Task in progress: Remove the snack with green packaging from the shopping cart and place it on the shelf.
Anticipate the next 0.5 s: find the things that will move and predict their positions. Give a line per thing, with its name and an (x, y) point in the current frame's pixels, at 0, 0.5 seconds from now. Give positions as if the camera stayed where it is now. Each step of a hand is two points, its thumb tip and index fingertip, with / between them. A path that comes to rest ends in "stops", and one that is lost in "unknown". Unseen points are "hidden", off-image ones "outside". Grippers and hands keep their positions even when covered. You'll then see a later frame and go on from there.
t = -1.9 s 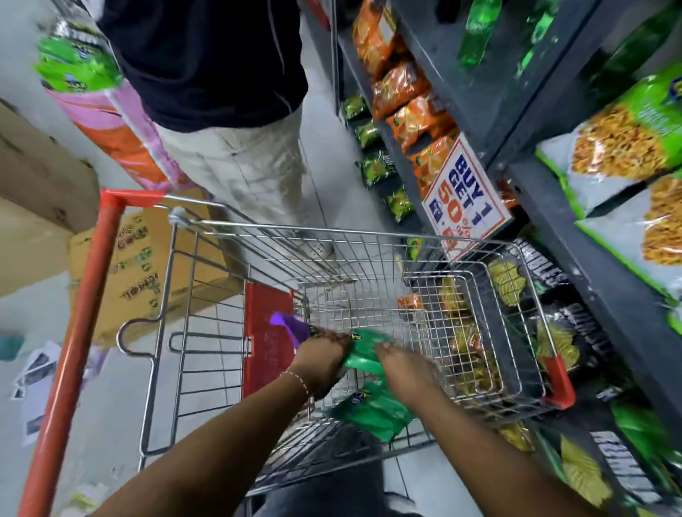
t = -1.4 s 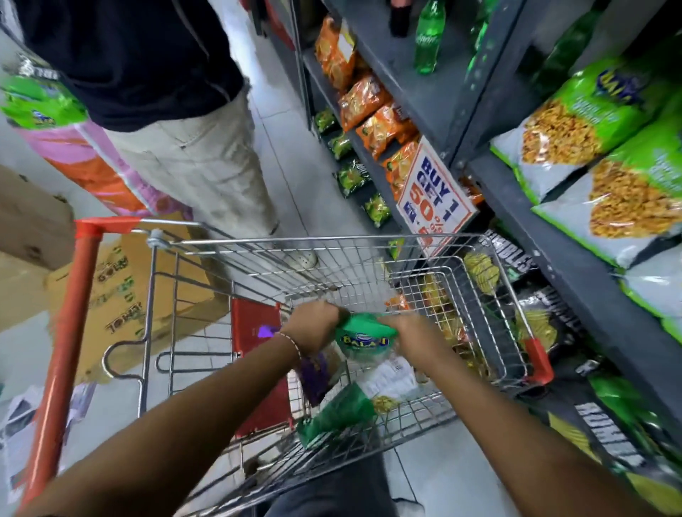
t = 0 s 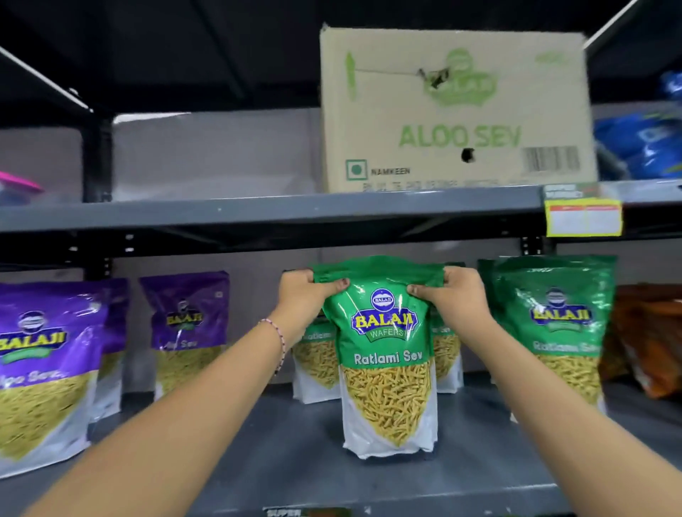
green Balaji Ratlami Sev pouch: (386, 357) (413, 349)
left hand: (351, 285)/(338, 292) (384, 284)/(367, 287)
right hand: (405, 291)/(421, 294) (436, 289)/(453, 294)

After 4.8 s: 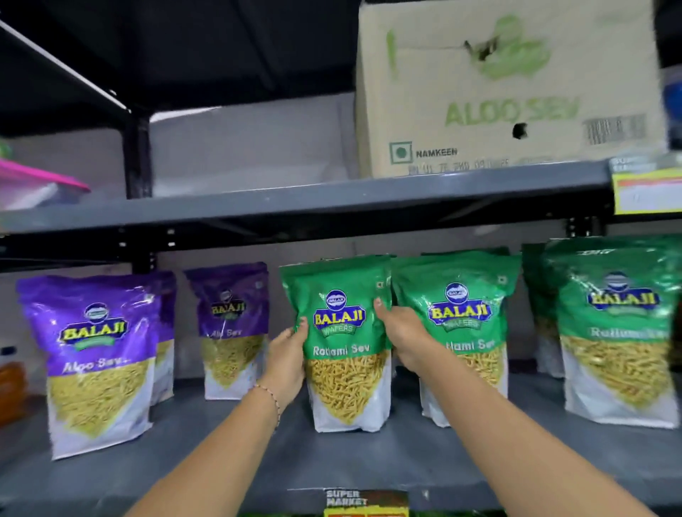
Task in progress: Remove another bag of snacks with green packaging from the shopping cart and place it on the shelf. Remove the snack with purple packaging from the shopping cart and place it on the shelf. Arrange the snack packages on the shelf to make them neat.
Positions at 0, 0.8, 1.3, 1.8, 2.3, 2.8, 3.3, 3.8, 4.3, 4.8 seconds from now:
green Balaji Ratlami Sev pouch: (461, 336) (461, 336) (461, 336) (461, 336) (461, 336) (461, 336) (461, 336) (461, 336) (461, 336) (445, 334)
purple Balaji Aloo Sev pouch: hidden hidden hidden hidden hidden outside (112, 382) (213, 353) stops
left hand: (309, 323)/(320, 328) (115, 496)/(167, 466) unknown
right hand: (374, 298)/(383, 314) (260, 465)/(253, 440) unknown

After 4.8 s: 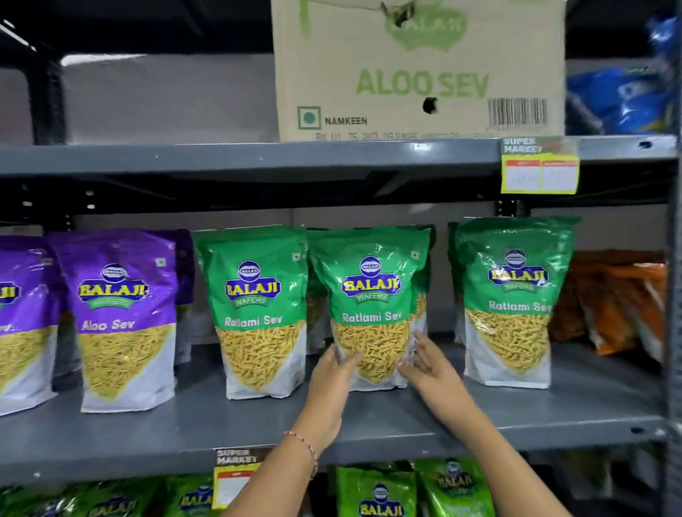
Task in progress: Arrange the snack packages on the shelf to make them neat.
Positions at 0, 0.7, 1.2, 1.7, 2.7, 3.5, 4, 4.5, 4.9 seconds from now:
green Balaji Ratlami Sev pouch: (371, 307) (398, 306) (399, 305) (403, 304) (411, 307) stops
green Balaji Ratlami Sev pouch: (256, 311) (256, 311) (256, 311) (256, 311) (262, 310) (286, 313) (279, 311) stops
left hand: (364, 356)/(361, 340) (402, 390)/(375, 345) (401, 394)/(371, 346) (405, 396)/(374, 338) (243, 358)/(252, 344) (273, 371)/(273, 349) (120, 367)/(87, 339) (106, 380)/(108, 359) (111, 380)/(102, 356)
right hand: (394, 366)/(410, 332) (423, 354)/(435, 331) (419, 355)/(435, 327) (421, 354)/(434, 327) (277, 358)/(301, 328) (297, 357)/(313, 324) (231, 352)/(256, 314) (112, 381)/(152, 337) (108, 380)/(151, 334)

